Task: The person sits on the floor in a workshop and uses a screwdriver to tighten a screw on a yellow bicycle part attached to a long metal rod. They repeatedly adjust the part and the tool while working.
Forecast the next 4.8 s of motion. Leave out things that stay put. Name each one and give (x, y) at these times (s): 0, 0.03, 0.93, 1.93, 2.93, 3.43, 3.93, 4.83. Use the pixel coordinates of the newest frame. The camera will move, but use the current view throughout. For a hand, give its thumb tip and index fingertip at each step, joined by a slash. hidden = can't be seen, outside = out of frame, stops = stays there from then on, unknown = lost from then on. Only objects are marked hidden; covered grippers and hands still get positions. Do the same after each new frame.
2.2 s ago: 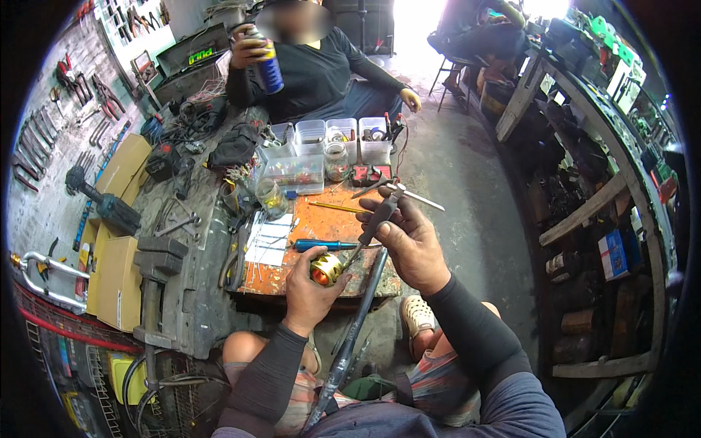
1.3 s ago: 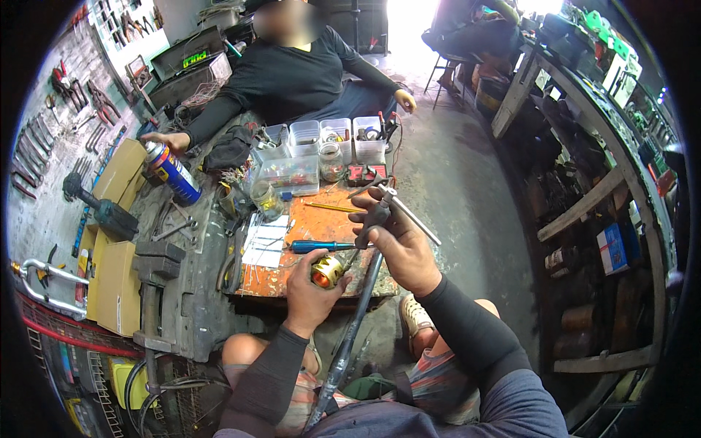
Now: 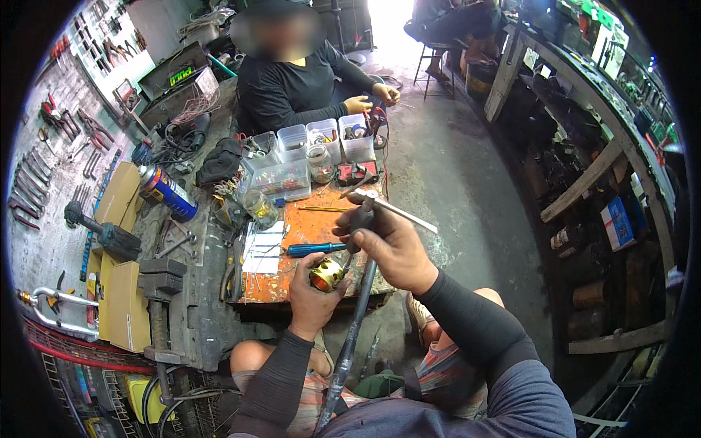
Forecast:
gold bicycle stem clamp: (326, 275) (324, 275) (315, 282) (189, 343) (288, 348) (277, 356) (353, 367) (359, 372)
long dark metal handlebar: (349, 343) (349, 343) (349, 343) (390, 344) (409, 365) (434, 383) (378, 379) (378, 382)
black-grip T-handle driver: (359, 226) (362, 224) (350, 214) stops
left hand: (348, 278)/(322, 256) (348, 278)/(322, 256) (287, 255)/(322, 249) (161, 328)/(181, 311) (262, 336)/(285, 312) (270, 360)/(276, 315) (363, 385)/(361, 344) (369, 386)/(371, 353)
right hand: (361, 229)/(354, 191) (362, 228)/(355, 191) (348, 225)/(339, 208) (438, 345)/(422, 323) (456, 387)/(450, 374) (480, 393)/(463, 375) (406, 396)/(400, 374) (393, 400)/(390, 372)

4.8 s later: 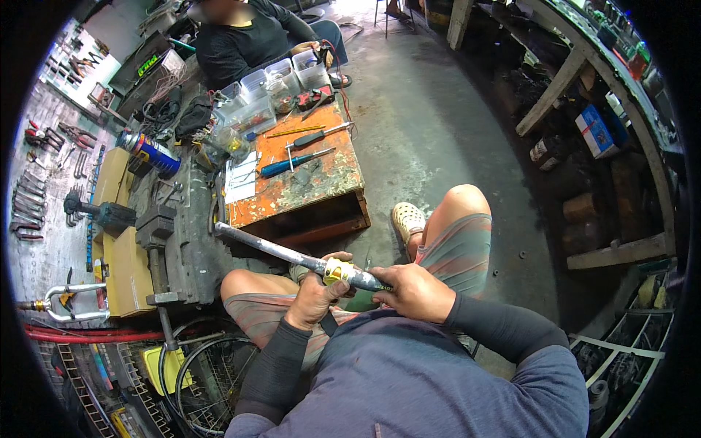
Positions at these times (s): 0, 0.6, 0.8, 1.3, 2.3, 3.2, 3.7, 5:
gold bicycle stem clamp: (338, 273) (294, 259) (302, 264) (293, 254) (230, 184) (316, 240) (316, 237) (317, 248)
long dark metal handlebar: (356, 278) (309, 262) (311, 266) (306, 258) (236, 196) (314, 242) (312, 243) (323, 257)
left hand: (347, 282)/(349, 256) (299, 276)/(306, 241) (311, 285)/(312, 247) (297, 264)/(306, 235) (217, 192)/(245, 180) (290, 232)/(327, 235) (292, 229)/(324, 231) (293, 246)/(324, 239)
right hand: (377, 300)/(369, 271) (407, 284)/(410, 265) (405, 290)/(409, 280) (400, 287)/(406, 279) (306, 310)/(287, 281) (353, 203)/(347, 214) (358, 204)/(348, 213) (358, 212)/(345, 211)

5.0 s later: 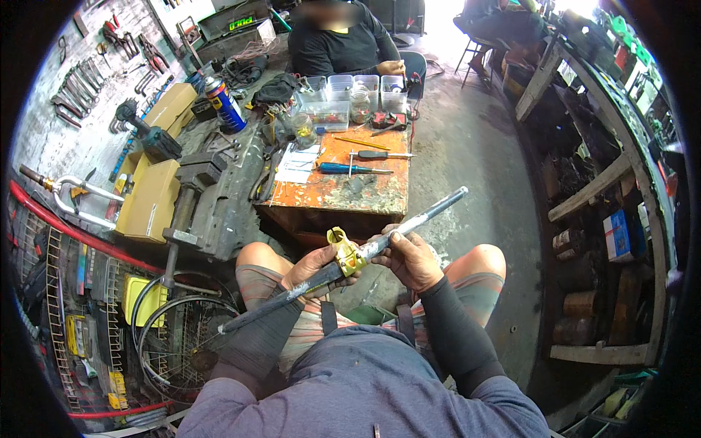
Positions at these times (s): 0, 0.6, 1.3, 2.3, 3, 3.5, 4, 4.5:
gold bicycle stem clamp: (346, 252) (349, 248) (317, 180) (305, 201) (311, 189) (322, 229) (325, 230) (329, 231)
long dark metal handlebar: (350, 261) (353, 258) (330, 179) (318, 202) (321, 193) (331, 234) (333, 235) (338, 236)
black-grip T-handle driver: (376, 155) (376, 155) (376, 155) (372, 158) (431, 209) (413, 265) (390, 256) (390, 245)
left hand: (327, 242)/(355, 246) (334, 245)/(356, 242) (321, 185)/(321, 170) (306, 198)/(317, 192) (305, 185)/(322, 183) (320, 225)/(331, 222) (323, 227)/(338, 222) (326, 228)/(339, 222)
right hand: (397, 234)/(384, 229) (390, 231)/(380, 225) (335, 263)/(339, 223) (380, 162)/(378, 146) (432, 217)/(436, 202) (419, 293)/(418, 260) (401, 270)/(399, 249) (406, 265)/(400, 243)

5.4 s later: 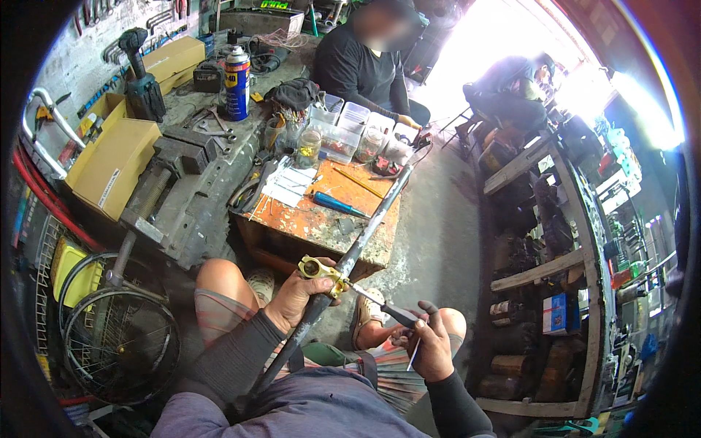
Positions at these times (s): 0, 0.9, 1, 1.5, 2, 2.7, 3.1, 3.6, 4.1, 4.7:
gold bicycle stem clamp: (324, 275) (318, 294) (316, 295) (307, 318) (313, 318) (302, 314) (270, 277) (280, 182) (292, 197) (297, 259)
long dark metal handlebar: (334, 284) (333, 301) (332, 302) (323, 325) (329, 326) (316, 317) (272, 270) (293, 202) (303, 210) (307, 267)
black-grip T-handle driver: (394, 312) (392, 335) (395, 339) (391, 339) (392, 341) (395, 332) (426, 303) (415, 306) (409, 314) (363, 312)
left hand: (329, 281)/(334, 263) (320, 309)/(328, 276) (319, 308)/(326, 282) (309, 327)/(315, 303) (317, 329)/(320, 304) (291, 312)/(317, 293) (239, 254)/(285, 244) (259, 174)/(278, 157) (283, 186)/(300, 176) (292, 255)/(302, 242)
right hand: (420, 322)/(416, 306) (402, 354)/(400, 328) (411, 354)/(407, 337) (407, 352)/(405, 332) (408, 356)/(406, 338) (411, 346)/(411, 327) (436, 327)/(433, 306) (420, 334)/(420, 312) (409, 337)/(419, 315) (375, 331)/(378, 313)

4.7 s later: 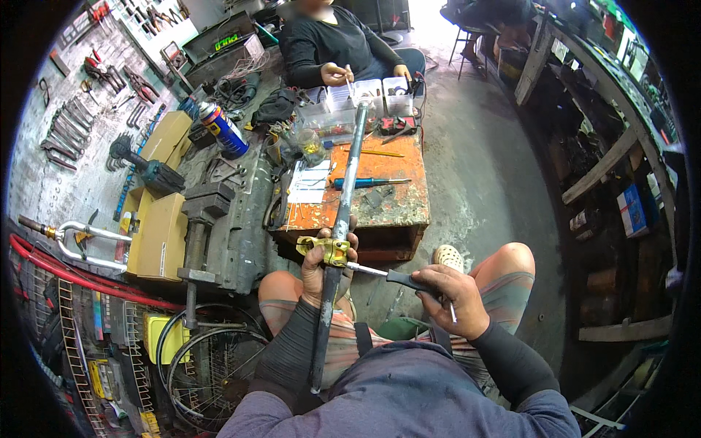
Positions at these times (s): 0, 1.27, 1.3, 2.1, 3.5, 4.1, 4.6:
gold bicycle stem clamp: (324, 250) (334, 255) (333, 254) (332, 254) (318, 266) (323, 270) (331, 271)
long dark metal handlebar: (336, 253) (346, 256) (345, 255) (344, 255) (333, 263) (338, 271) (346, 274)
black-grip T-handle driver: (402, 278) (414, 282) (414, 283) (416, 272) (399, 292) (409, 293) (417, 289)
left hand: (318, 248)/(324, 232) (333, 256)/(336, 240) (333, 256)/(335, 240) (333, 254)/(334, 238) (317, 266)/(319, 248) (322, 276)/(322, 253) (335, 273)/(335, 253)
right hand: (422, 294)/(416, 274) (439, 297)/(460, 252) (438, 298)/(453, 254) (440, 279)/(449, 256) (428, 308)/(435, 262) (440, 308)/(443, 270) (449, 295)/(454, 263)

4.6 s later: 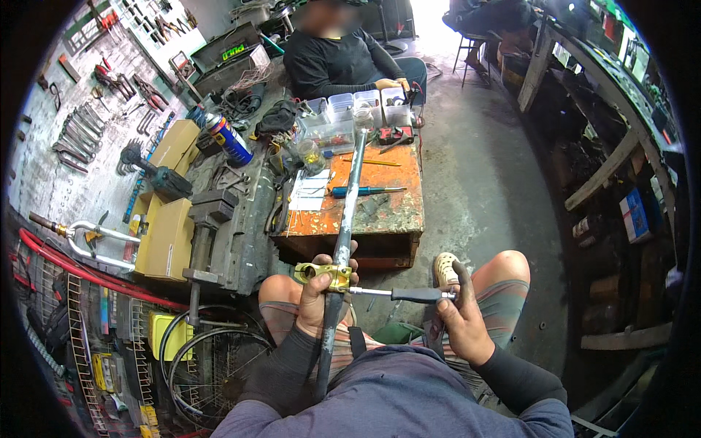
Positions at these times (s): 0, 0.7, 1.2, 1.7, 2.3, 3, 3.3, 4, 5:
gold bicycle stem clamp: (324, 275) (311, 273) (322, 278) (326, 279) (325, 287) (324, 298) (322, 290) (325, 293) (323, 284)
long dark metal handlebar: (338, 278) (322, 276) (333, 280) (339, 280) (341, 287) (342, 295) (339, 289) (341, 294) (338, 283)
black-grip T-handle driver: (407, 295) (413, 292) (403, 291) (408, 292) (413, 307) (414, 312) (411, 306) (413, 310) (409, 291)
left hand: (327, 277)/(328, 258) (306, 273)/(312, 255) (314, 275)/(324, 260) (318, 275)/(329, 260) (328, 293)/(331, 270) (333, 316)/(335, 261) (323, 299)/(331, 261) (329, 299)/(334, 267) (326, 287)/(330, 258)
right hand: (438, 301)/(446, 270) (435, 312)/(433, 288) (429, 312)/(423, 287) (434, 314)/(430, 287) (433, 324)/(430, 301) (436, 309)/(430, 295) (440, 311)/(438, 285) (433, 300)/(426, 308) (442, 291)/(438, 301)

